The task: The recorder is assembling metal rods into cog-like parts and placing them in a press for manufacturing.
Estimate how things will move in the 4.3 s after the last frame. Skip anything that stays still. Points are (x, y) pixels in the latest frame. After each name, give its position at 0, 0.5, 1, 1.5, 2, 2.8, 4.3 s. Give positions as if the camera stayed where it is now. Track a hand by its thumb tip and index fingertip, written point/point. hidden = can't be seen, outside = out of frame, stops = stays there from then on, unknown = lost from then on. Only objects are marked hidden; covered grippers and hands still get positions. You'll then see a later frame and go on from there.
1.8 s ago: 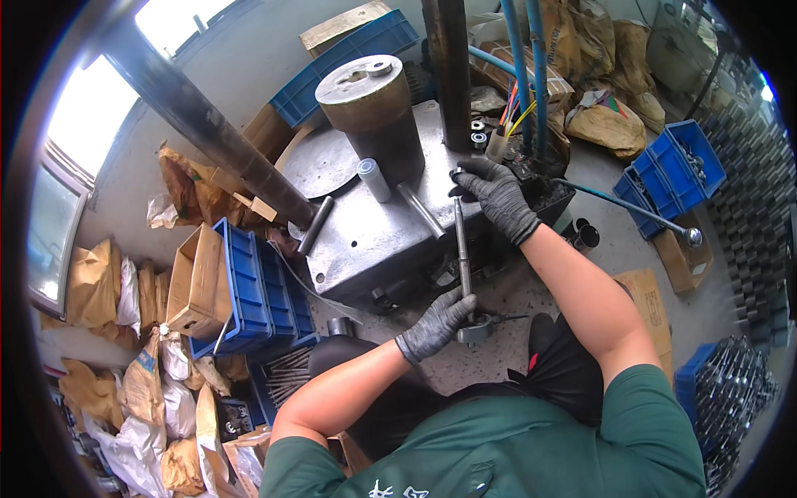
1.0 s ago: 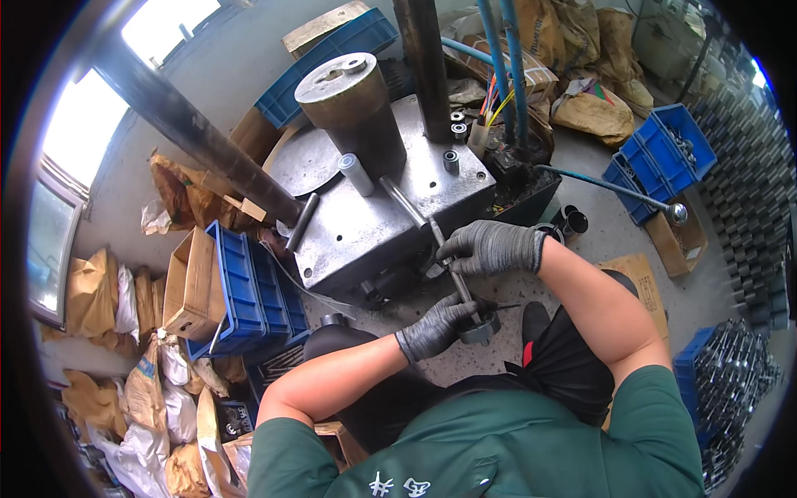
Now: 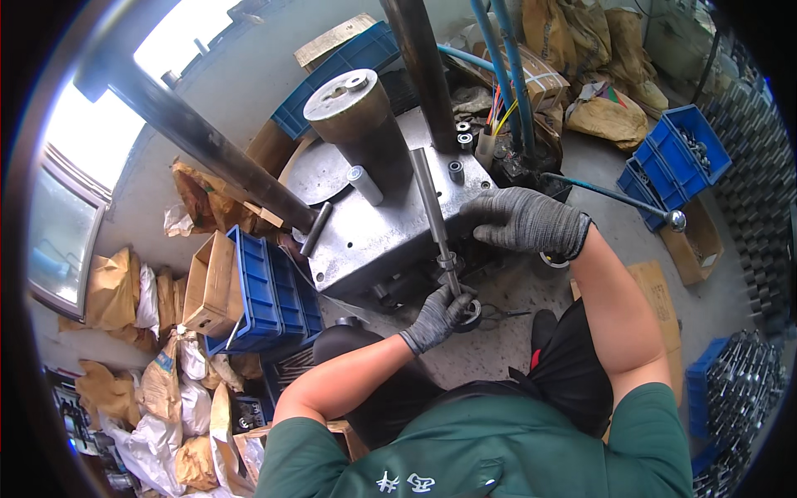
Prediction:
steel shaft with cog-like hub: (455, 285) (298, 144) (282, 84) (311, 63) (312, 60) (315, 68) (315, 68)
small metal bearing ring: (447, 260) (259, 127) (256, 54) (294, 40) (301, 33) (295, 38) hidden
long steel tube sleeve: (427, 194) (187, 119) (225, 30) (265, 12) (275, 2) (272, 5) hidden
left hand: (469, 296)/(471, 294) (323, 139)/(336, 139) (306, 86)/(298, 83) (333, 68)/(331, 70) (325, 62)/(316, 66) (428, 266)/(439, 258) (472, 265)/(493, 265)
right hand: (479, 237)/(464, 214) (477, 237)/(467, 220) (470, 253)/(459, 236) (467, 262)/(461, 248) (471, 247)/(467, 230) (427, 270)/(421, 281) (484, 261)/(477, 274)

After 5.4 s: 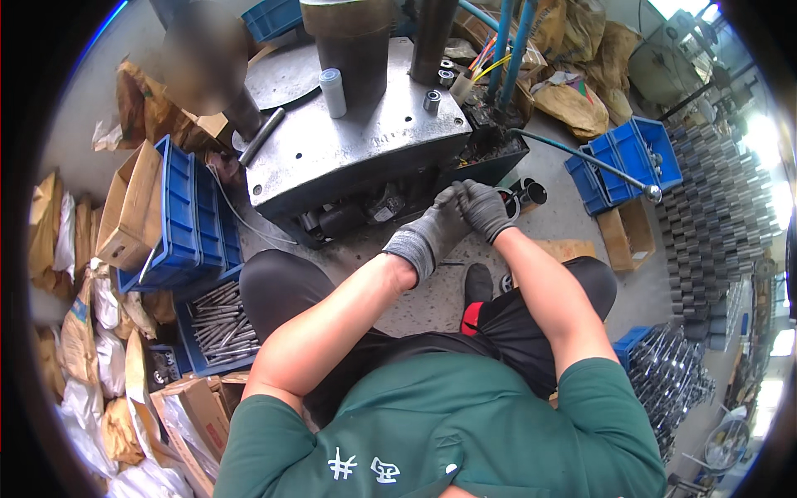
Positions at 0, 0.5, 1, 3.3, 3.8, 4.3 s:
left hand: (447, 231)/(466, 209) (429, 195)/(429, 183) (402, 195)/(406, 201) (438, 219)/(437, 229) (448, 234)/(456, 223) (374, 206)/(370, 201)
right hand: (451, 185)/(459, 194) (439, 183)/(425, 197) (446, 202)/(453, 205) (462, 231)/(431, 228) (440, 248)/(436, 241) (484, 239)/(468, 238)

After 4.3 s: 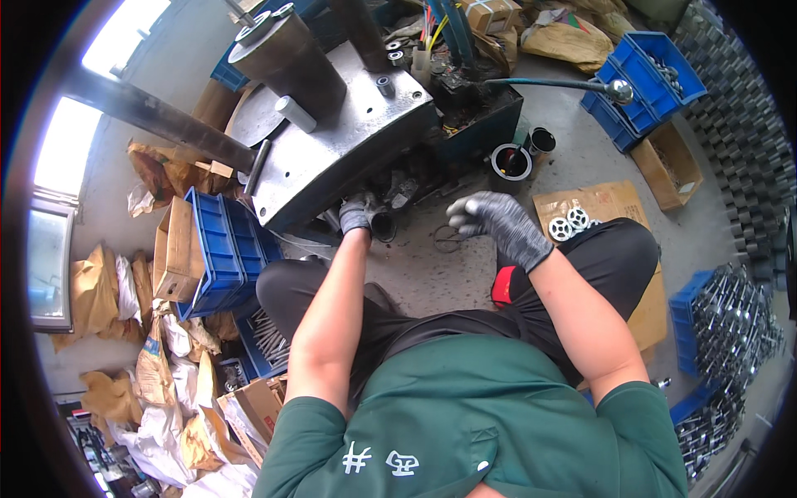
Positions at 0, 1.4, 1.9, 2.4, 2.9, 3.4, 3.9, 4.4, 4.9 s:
left hand: (378, 196)/(374, 193) (476, 225)/(491, 205) (475, 228)/(489, 207) (446, 221)/(462, 199) (439, 216)/(448, 191) (420, 209)/(444, 194) (413, 203)/(412, 206) (416, 203)/(409, 188) (434, 196)/(431, 184)
right hand: (469, 202)/(455, 205) (489, 196)/(499, 193) (508, 185)/(503, 182) (550, 121)/(551, 124) (437, 173)/(438, 185) (440, 176)/(450, 183) (418, 183)/(400, 201) (423, 201)/(398, 214) (451, 198)/(430, 200)

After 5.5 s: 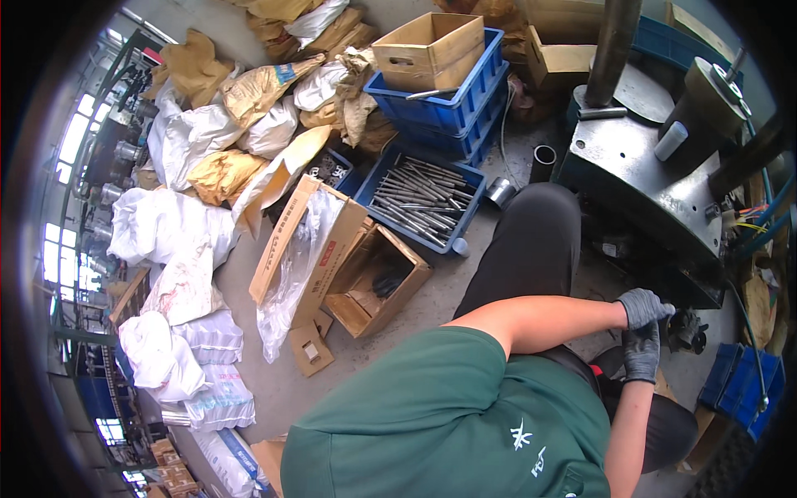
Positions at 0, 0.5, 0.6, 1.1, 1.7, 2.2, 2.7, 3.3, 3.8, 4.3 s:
left hand: (652, 310)/(655, 304) (627, 250)/(625, 249) (638, 247)/(635, 247) (655, 280)/(671, 266) (651, 309)/(655, 258) (441, 183)/(440, 170) (415, 211)/(405, 204) (569, 372)/(576, 368) (576, 387)/(581, 388) (578, 392)/(586, 390)
right hand: (649, 317)/(642, 303) (641, 343)/(632, 322) (657, 362)/(650, 342) (652, 291)/(643, 279) (683, 283)/(670, 266) (672, 346)/(669, 336) (653, 353)/(651, 343) (593, 413)/(596, 404) (591, 427)/(590, 419) (586, 432)/(591, 421)

